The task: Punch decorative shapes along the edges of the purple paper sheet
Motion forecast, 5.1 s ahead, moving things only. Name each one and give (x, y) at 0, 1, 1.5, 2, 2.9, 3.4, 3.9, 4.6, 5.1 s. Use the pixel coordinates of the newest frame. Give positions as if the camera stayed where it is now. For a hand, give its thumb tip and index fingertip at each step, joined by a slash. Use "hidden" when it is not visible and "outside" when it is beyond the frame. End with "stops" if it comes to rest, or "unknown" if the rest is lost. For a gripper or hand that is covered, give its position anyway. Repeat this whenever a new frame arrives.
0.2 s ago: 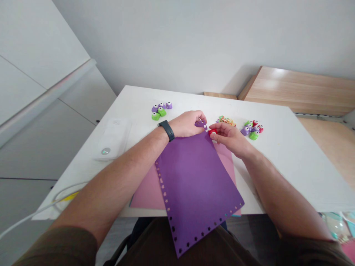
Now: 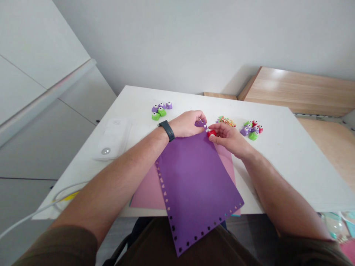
left hand: (203, 130)/(206, 124) (205, 130)/(207, 124) (205, 129)/(207, 123) (205, 129)/(207, 123) (212, 144)/(207, 132) (211, 144)/(210, 134) (211, 144)/(209, 135) (209, 140)/(207, 132) (204, 133)/(204, 131)
right hand: (208, 138)/(209, 130) (206, 138)/(208, 132) (206, 138)/(208, 135) stops

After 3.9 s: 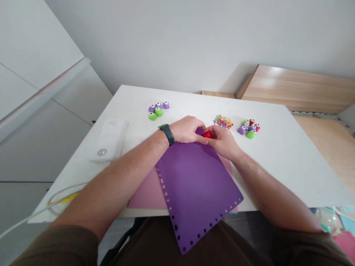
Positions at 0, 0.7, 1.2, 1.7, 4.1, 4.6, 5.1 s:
left hand: (208, 143)/(207, 134) (206, 139)/(204, 131) (201, 132)/(201, 131) stops

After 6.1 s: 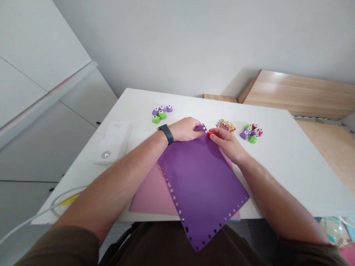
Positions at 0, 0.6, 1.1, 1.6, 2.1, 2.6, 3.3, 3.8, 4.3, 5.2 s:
red craft punch: hidden hidden (214, 132) (221, 136) (225, 136) hidden hidden hidden hidden hidden
left hand: (205, 134)/(204, 134) (205, 135)/(204, 134) (204, 135)/(203, 135) (205, 136)/(205, 135) (206, 136)/(207, 135) (210, 139)/(212, 139) stops

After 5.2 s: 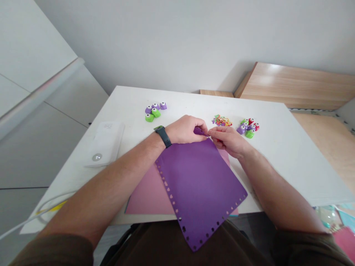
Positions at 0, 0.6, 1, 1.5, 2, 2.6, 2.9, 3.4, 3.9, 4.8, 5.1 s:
purple paper sheet with punched edges: (199, 181) (198, 182) (197, 182) (197, 181) (191, 186) stops
red craft punch: hidden (228, 127) (232, 124) (216, 129) (216, 131) (243, 143) stops
purple craft punch: (163, 106) (163, 106) (163, 106) (163, 106) (163, 106) (163, 106) (163, 106) (163, 106) (164, 105) (197, 133) (199, 133)
left hand: (206, 138)/(207, 135) (204, 135)/(204, 134) (201, 133)/(203, 130) (199, 129)/(201, 125) (183, 136)/(181, 130) (174, 136)/(172, 136) (174, 135)/(173, 135) (174, 136)/(174, 135) (174, 136)/(174, 134) stops
right hand: (207, 133)/(214, 139) (218, 127)/(219, 129) (220, 120)/(222, 126) (211, 131)/(210, 125) (211, 135)/(211, 127) (244, 144)/(241, 142) (236, 138)/(237, 134) (182, 123)/(184, 119) (165, 108)/(166, 100) (198, 135)/(198, 131) (199, 138)/(201, 131)

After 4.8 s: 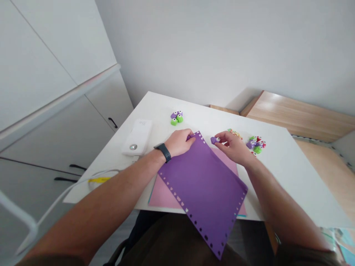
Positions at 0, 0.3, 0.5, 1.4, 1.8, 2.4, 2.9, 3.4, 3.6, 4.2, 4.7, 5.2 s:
purple craft punch: (215, 140) (216, 141) (216, 142) (214, 145) (211, 146) (213, 146) stops
pink-topped paper stack: (162, 194) (162, 194) (162, 194) (162, 194) (162, 194) (163, 185) (165, 189) (163, 189) (163, 188) (164, 192) stops
left hand: (195, 138)/(194, 139) (196, 138)/(194, 138) (196, 139)/(194, 138) (197, 138)/(194, 140) (197, 139)/(195, 138) (198, 139)/(200, 134) (200, 140)/(200, 134) (181, 139)/(189, 133) (178, 140)/(182, 134) (181, 142)/(180, 140) (182, 141)/(181, 140) (184, 140)/(181, 141)
right hand: (214, 142)/(215, 139) (215, 145)/(216, 140) (215, 146)/(216, 138) (213, 148)/(211, 141) (210, 149)/(210, 144) (214, 150)/(212, 144) (214, 150)/(212, 145) stops

